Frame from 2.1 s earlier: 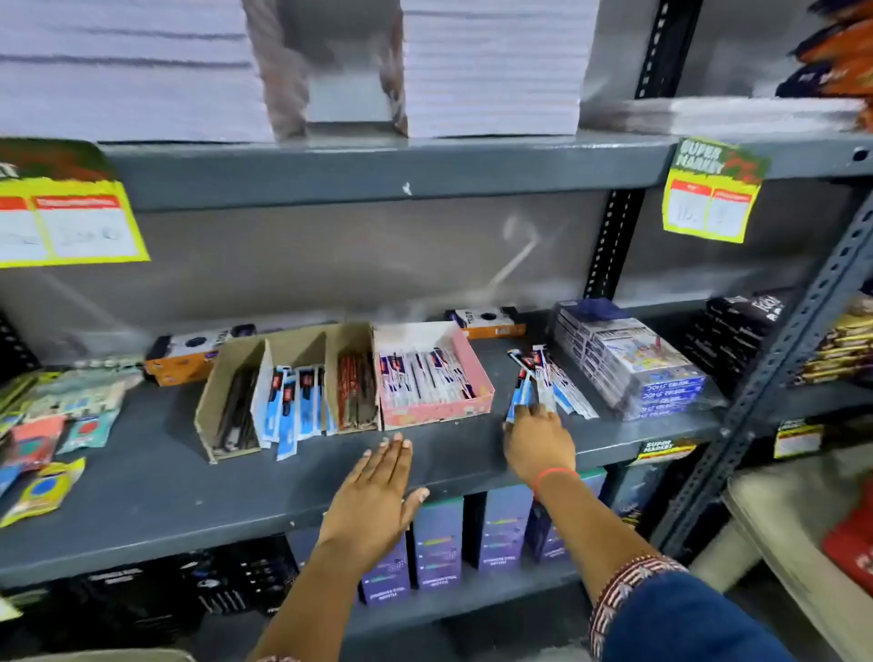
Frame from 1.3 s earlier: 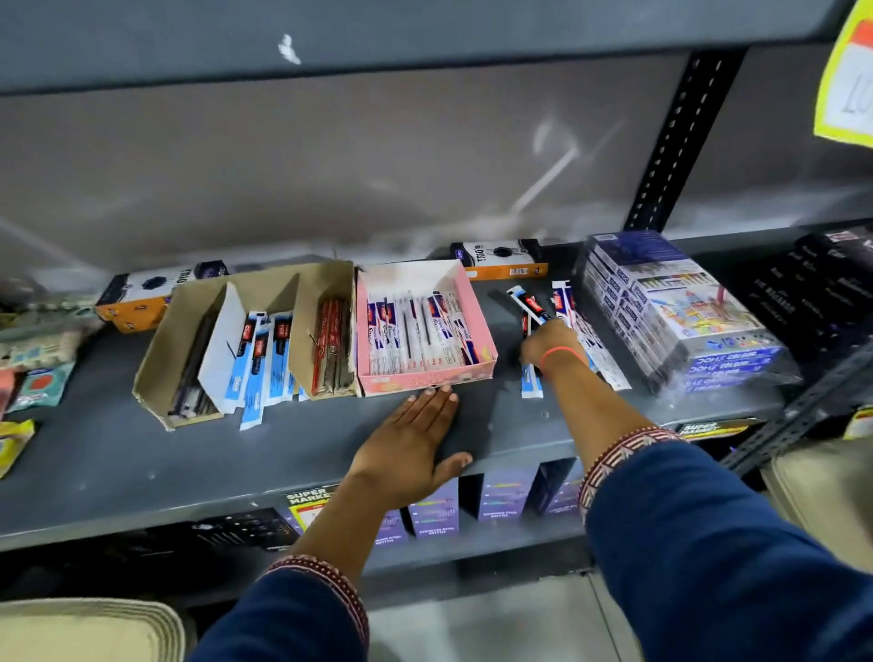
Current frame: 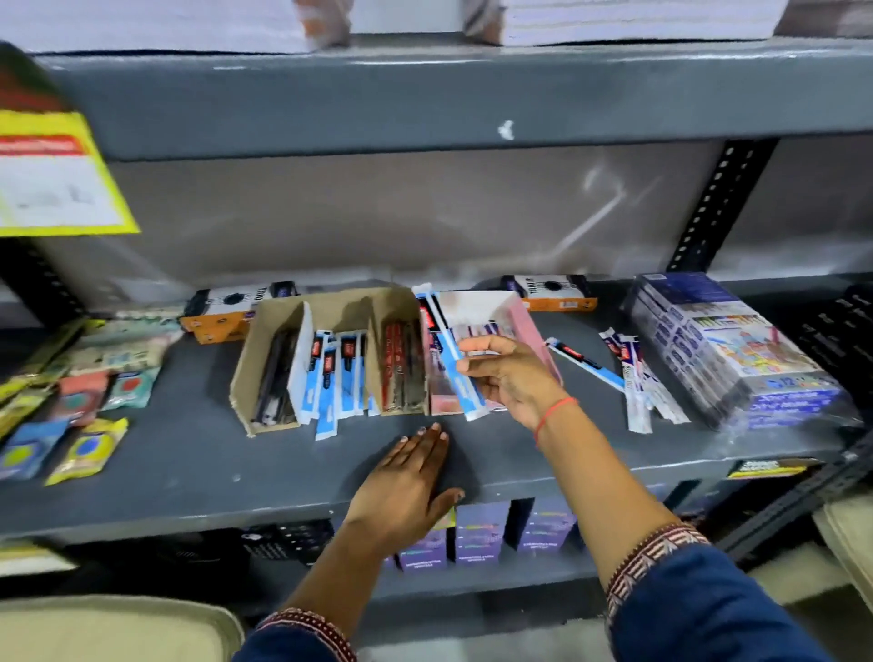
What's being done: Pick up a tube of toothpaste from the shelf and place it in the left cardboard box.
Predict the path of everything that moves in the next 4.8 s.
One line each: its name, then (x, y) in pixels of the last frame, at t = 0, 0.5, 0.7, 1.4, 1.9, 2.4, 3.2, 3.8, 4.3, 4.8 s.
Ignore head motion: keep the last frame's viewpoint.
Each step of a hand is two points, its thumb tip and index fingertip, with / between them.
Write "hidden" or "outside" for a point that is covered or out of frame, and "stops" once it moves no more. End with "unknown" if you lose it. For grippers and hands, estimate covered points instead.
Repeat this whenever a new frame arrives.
blue and white slim packet: (449, 352) (323, 384) (323, 380) (339, 370) stops
blue and white slim packet: (587, 364) (587, 364) (587, 364) (587, 364) (587, 364) (583, 364) (490, 378) (396, 382) (340, 380) (355, 374)
left hand: (461, 480)/(445, 419) (323, 481)/(301, 475) (321, 477)/(303, 478) (366, 474)/(360, 479) (465, 468)/(456, 421) (458, 448)/(442, 462) (457, 464)/(442, 411) (394, 491)/(376, 446) (331, 487)/(327, 464) (341, 497)/(330, 461)
right hand: (455, 373)/(459, 351) (335, 374)/(330, 379) (336, 370)/(336, 370) (363, 333)/(352, 325) (599, 363)/(600, 358) (587, 360)/(589, 359) (493, 381)/(497, 360) (397, 380)/(398, 368) (336, 344)/(336, 344) (346, 316)/(346, 312)

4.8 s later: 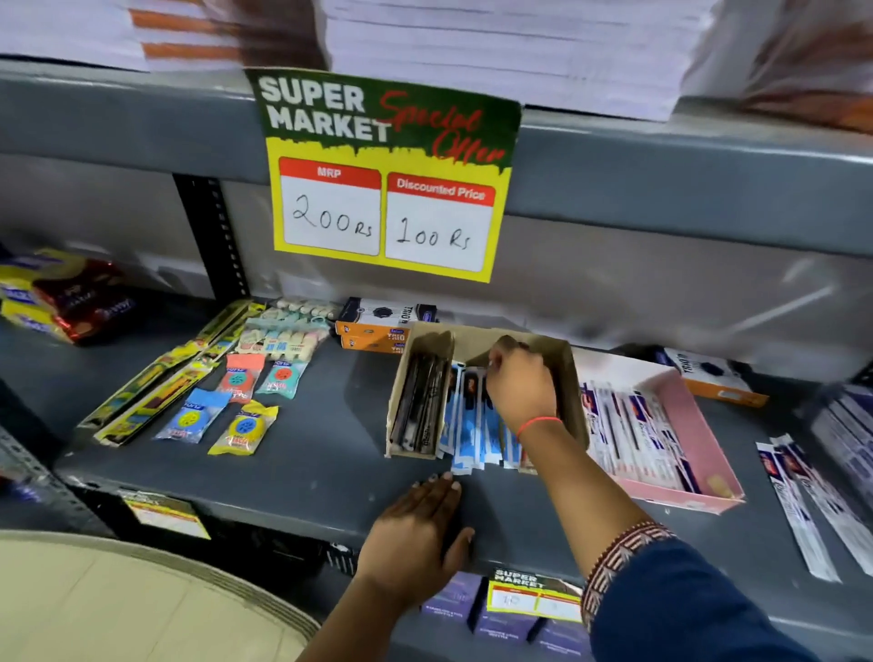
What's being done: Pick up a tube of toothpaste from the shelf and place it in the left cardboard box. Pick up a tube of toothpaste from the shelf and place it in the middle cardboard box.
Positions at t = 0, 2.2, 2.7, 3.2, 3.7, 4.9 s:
white and purple slim packet: (825, 502) (670, 425) (606, 442) (624, 434) stops
white and purple slim packet: (797, 512) (797, 512) (797, 512) (797, 512) (807, 483) (615, 430)
left hand: (467, 551)/(456, 506) (573, 526)/(553, 469) (573, 538)/(547, 487) (595, 530)/(581, 483) (663, 546)/(653, 497) (641, 581)/(640, 540)
right hand: (502, 360)/(499, 354) (672, 433)/(689, 416) (592, 419)/(600, 418) (804, 499)/(810, 498) (789, 509)/(786, 499) (620, 432)/(621, 429)

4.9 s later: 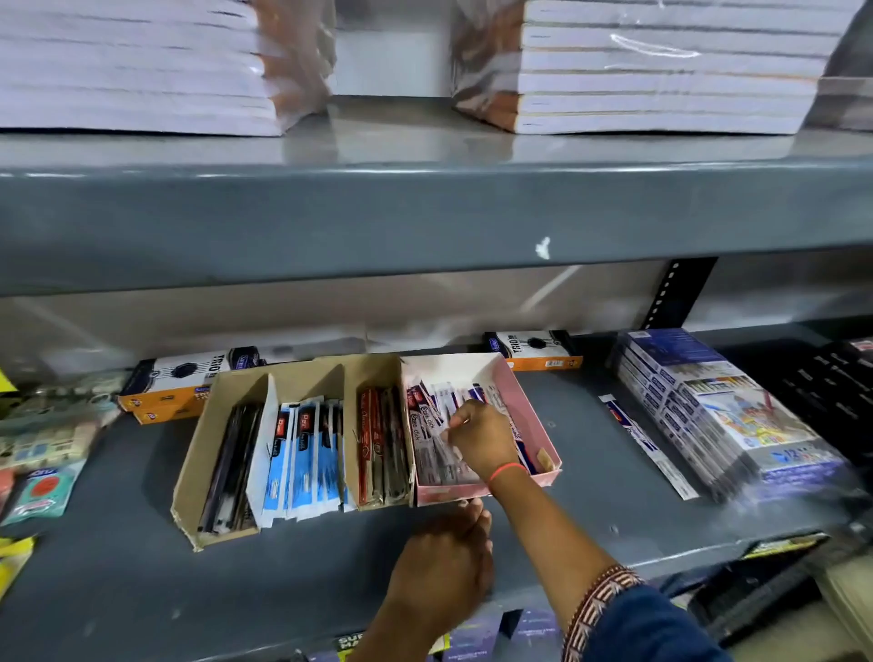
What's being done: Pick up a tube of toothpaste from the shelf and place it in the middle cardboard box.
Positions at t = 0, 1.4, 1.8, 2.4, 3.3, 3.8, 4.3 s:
white and purple slim packet: (649, 446) (639, 457) (620, 440) (546, 428) (456, 426) (467, 426) (467, 434)
left hand: (493, 581)/(489, 539) (492, 534)/(494, 496) (501, 545)/(493, 493) (510, 577)/(491, 500) (500, 563)/(470, 551) (507, 585)/(477, 553) (504, 573)/(474, 546)
right hand: (457, 433)/(452, 432) (631, 465)/(632, 462) (596, 459)/(617, 455) (534, 451)/(533, 448) (443, 449)/(439, 444) (477, 440)/(477, 422) (481, 433)/(477, 443)

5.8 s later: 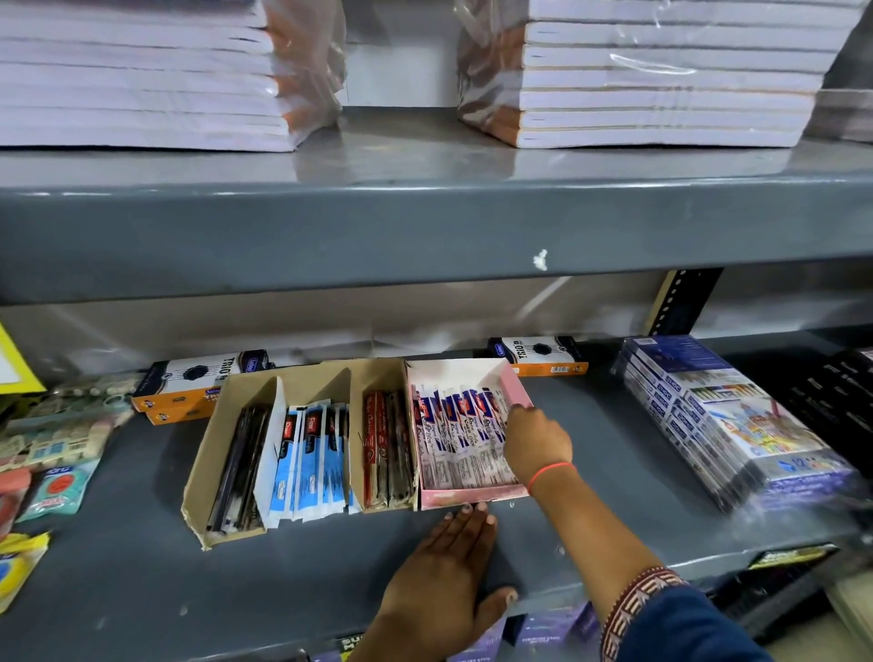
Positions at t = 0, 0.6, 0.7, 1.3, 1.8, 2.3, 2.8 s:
white and dark purple slim packet: hidden (519, 460) (520, 460) (461, 399) (500, 431) (516, 427) (513, 437)
left hand: (507, 577)/(477, 560) (506, 566)/(475, 553) (505, 564)/(475, 553) (501, 567)/(471, 511) (507, 579)/(477, 535) (513, 570)/(488, 540) (512, 584)/(492, 503)
right hand: (526, 429)/(517, 420) (520, 446)/(522, 437) (517, 447)/(518, 439) (510, 395)/(496, 384) (509, 412)/(489, 406) (505, 396)/(505, 388) (516, 407)/(507, 402)

